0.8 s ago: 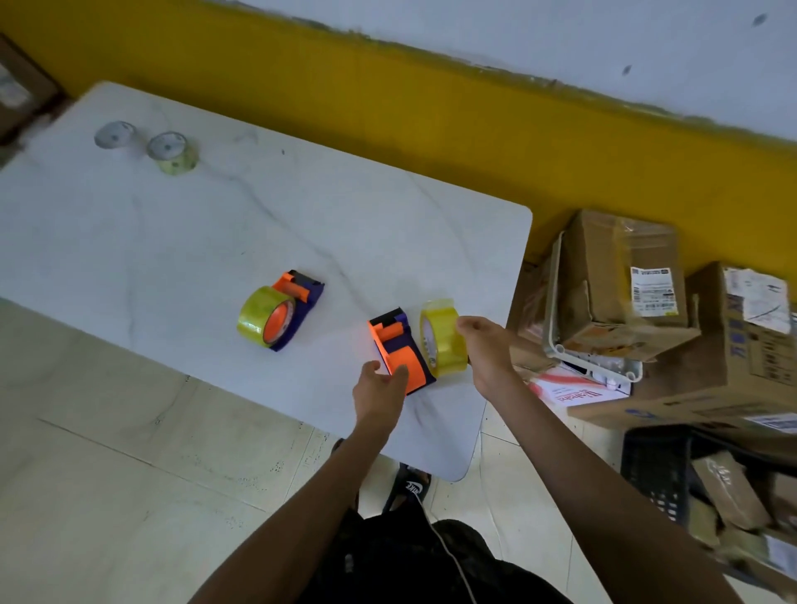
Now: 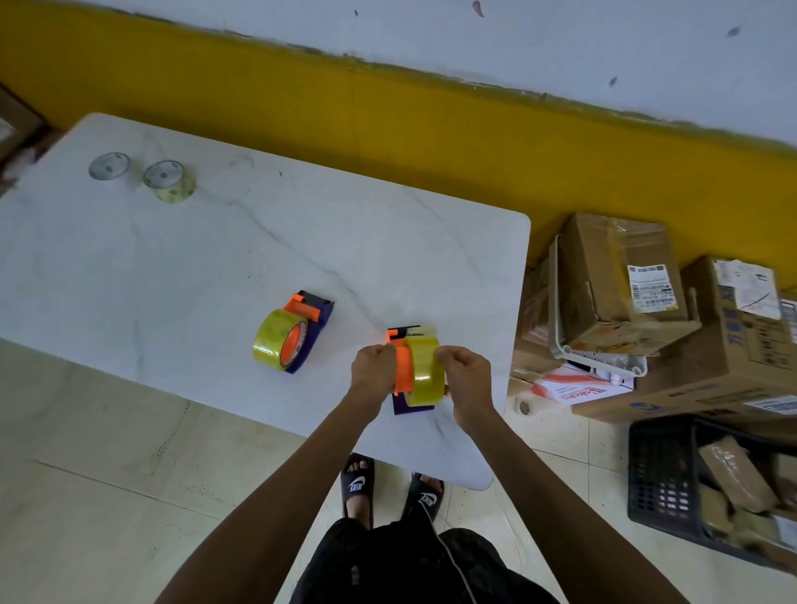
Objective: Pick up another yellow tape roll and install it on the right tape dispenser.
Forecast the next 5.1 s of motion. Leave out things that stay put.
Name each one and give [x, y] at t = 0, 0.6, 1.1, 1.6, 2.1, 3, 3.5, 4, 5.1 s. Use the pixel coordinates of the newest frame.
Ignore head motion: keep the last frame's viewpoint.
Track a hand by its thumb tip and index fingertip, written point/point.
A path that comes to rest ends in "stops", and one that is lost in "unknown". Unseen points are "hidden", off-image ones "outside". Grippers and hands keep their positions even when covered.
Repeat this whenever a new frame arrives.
yellow tape roll: [425, 370] [400, 377] [395, 379] [386, 379] [388, 377] [383, 368] [384, 367] [382, 363] [387, 354]
orange and blue tape dispenser: [405, 365] [403, 359] [395, 359] [390, 360] [393, 356] [398, 356] [397, 355] [406, 349] [393, 340]
left hand: [391, 347]/[401, 355] [394, 361]/[397, 369] [388, 352]/[386, 372] [387, 343]/[365, 377] [390, 345]/[363, 375] [394, 359]/[363, 383] [403, 374]/[365, 378] [391, 382]/[365, 370] [406, 353]/[374, 362]
right hand: [434, 352]/[427, 351] [416, 365]/[410, 361] [415, 328]/[411, 334] [402, 343]/[402, 352] [395, 349]/[407, 356] [433, 326]/[433, 330] [454, 319]/[442, 318] [442, 332]/[444, 338] [412, 309]/[409, 355]

